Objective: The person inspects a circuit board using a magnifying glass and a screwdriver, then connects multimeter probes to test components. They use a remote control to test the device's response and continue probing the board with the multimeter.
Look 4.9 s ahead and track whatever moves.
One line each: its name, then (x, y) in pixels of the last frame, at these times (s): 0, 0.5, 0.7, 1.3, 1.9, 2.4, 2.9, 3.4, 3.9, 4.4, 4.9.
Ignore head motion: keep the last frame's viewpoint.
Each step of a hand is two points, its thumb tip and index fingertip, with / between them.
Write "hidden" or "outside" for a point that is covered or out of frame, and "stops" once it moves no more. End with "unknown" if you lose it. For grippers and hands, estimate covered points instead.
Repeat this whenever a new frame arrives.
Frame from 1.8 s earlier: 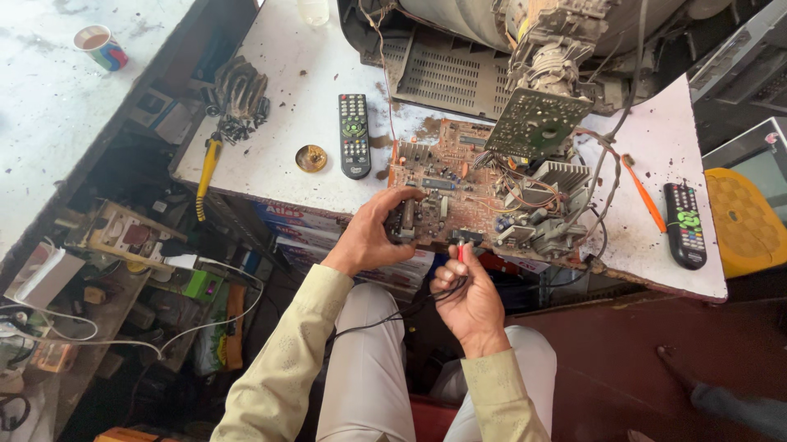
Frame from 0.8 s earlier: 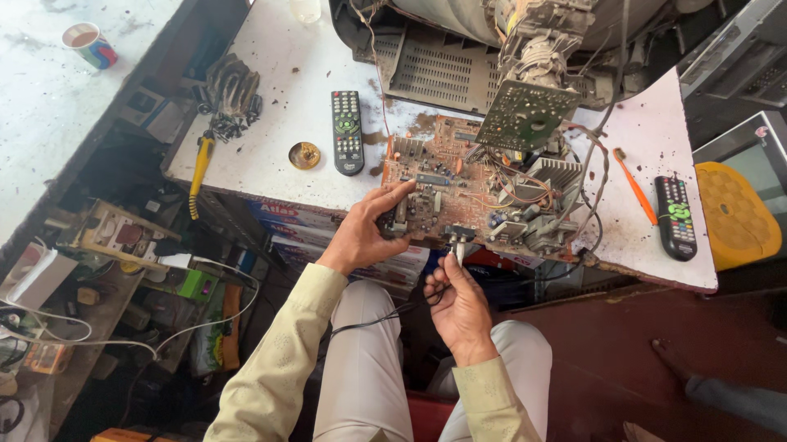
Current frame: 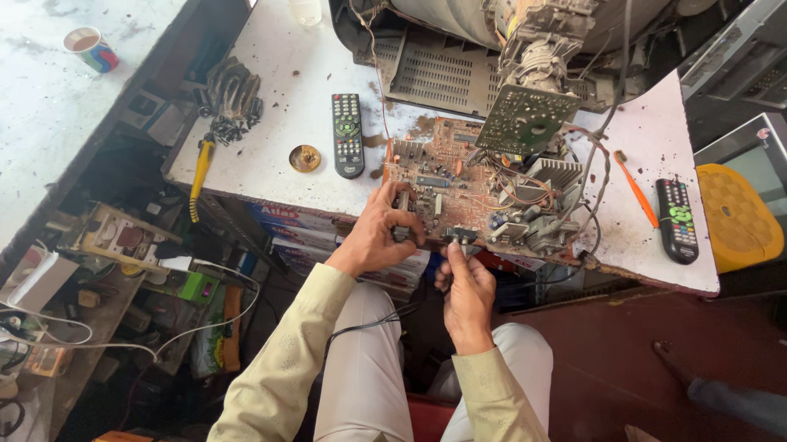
left hand: (411, 247)/(420, 236) (424, 250)/(426, 212) (430, 236)/(428, 210) (426, 228)/(425, 212) (412, 246)/(425, 204) (407, 246)/(421, 204) (406, 246)/(413, 191) stops
right hand: (456, 247)/(446, 255) (471, 253)/(457, 256) (467, 248)/(457, 258) (466, 250)/(454, 260) (486, 260)/(484, 242) (471, 246)/(463, 229) (456, 247)/(449, 225) (462, 247)/(455, 228) (472, 252)/(468, 223) stops

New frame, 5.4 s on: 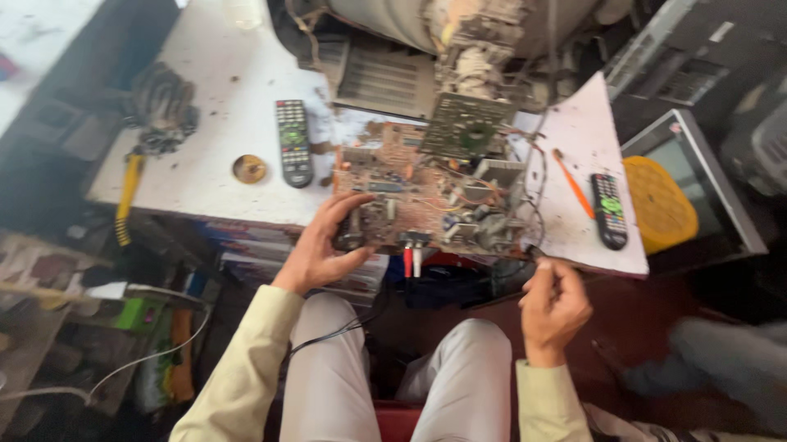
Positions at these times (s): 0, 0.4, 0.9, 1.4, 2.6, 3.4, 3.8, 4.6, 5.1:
black remote control with green buttons: (609, 210) (613, 212) (641, 201) (595, 205) (590, 211) stops
yellow-handled screwdriver: hidden hidden hidden hidden (399, 254) (436, 212) (415, 208) (392, 203) (392, 202)
wooden tool drawer: hidden hidden (358, 244) (351, 243) (351, 262) stops
left hand: (370, 252)/(367, 196) (371, 251)/(370, 194) (309, 249)/(289, 227) (332, 274)/(327, 249) (318, 281)/(319, 257) (364, 248)/(355, 180) (357, 241)/(355, 184) stops
right hand: (545, 266)/(537, 265) (608, 233)/(625, 224) (621, 236)/(640, 223) (593, 243)/(606, 236) (405, 266)/(408, 257) (416, 219)/(451, 180) (402, 218)/(424, 182) (386, 200)/(388, 169) (388, 198)/(385, 168)

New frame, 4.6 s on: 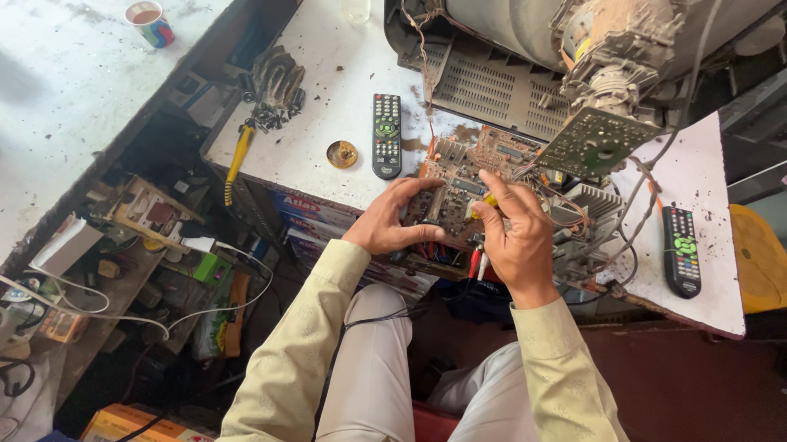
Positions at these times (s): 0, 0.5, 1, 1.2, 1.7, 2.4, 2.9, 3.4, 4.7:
yellow-handled screwdriver: (482, 206) (482, 205) (482, 203) (482, 202) (492, 207) (536, 236) (526, 230) stops
right hand: (476, 202)/(485, 173) (477, 201)/(482, 171) (477, 199)/(481, 172) (472, 200)/(483, 172) (490, 206)/(498, 176) (532, 230)/(543, 211) (521, 228)/(533, 201) (526, 219)/(532, 194) (521, 220)/(531, 197)

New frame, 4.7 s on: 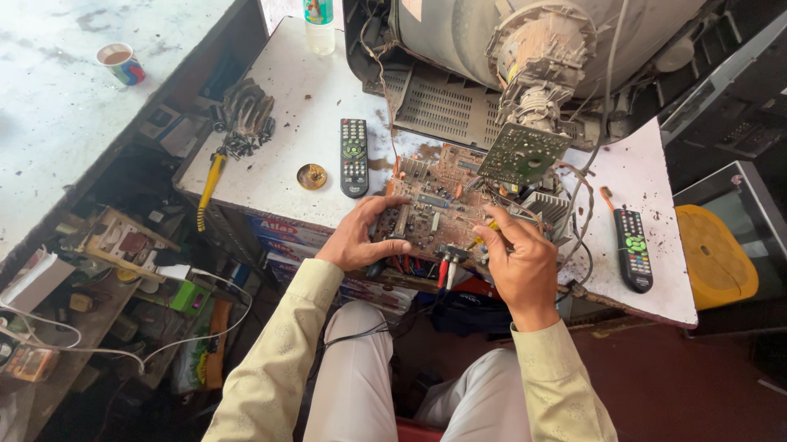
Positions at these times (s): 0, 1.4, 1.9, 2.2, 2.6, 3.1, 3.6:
yellow-handled screwdriver: (486, 232) (496, 225) (531, 278) (557, 328) (527, 357) (495, 365) (516, 357)
left hand: (410, 251)/(405, 200) (410, 254)/(406, 202) (391, 232)/(380, 197) (308, 231)/(306, 227) (269, 261)/(264, 266) (229, 221)/(218, 226) (166, 163)/(154, 165)
right hand: (480, 228)/(487, 206) (490, 222)/(503, 196) (527, 273)/(537, 245) (546, 323)/(561, 303) (517, 351)/(525, 331) (484, 362)/(494, 343) (510, 355)/(516, 341)

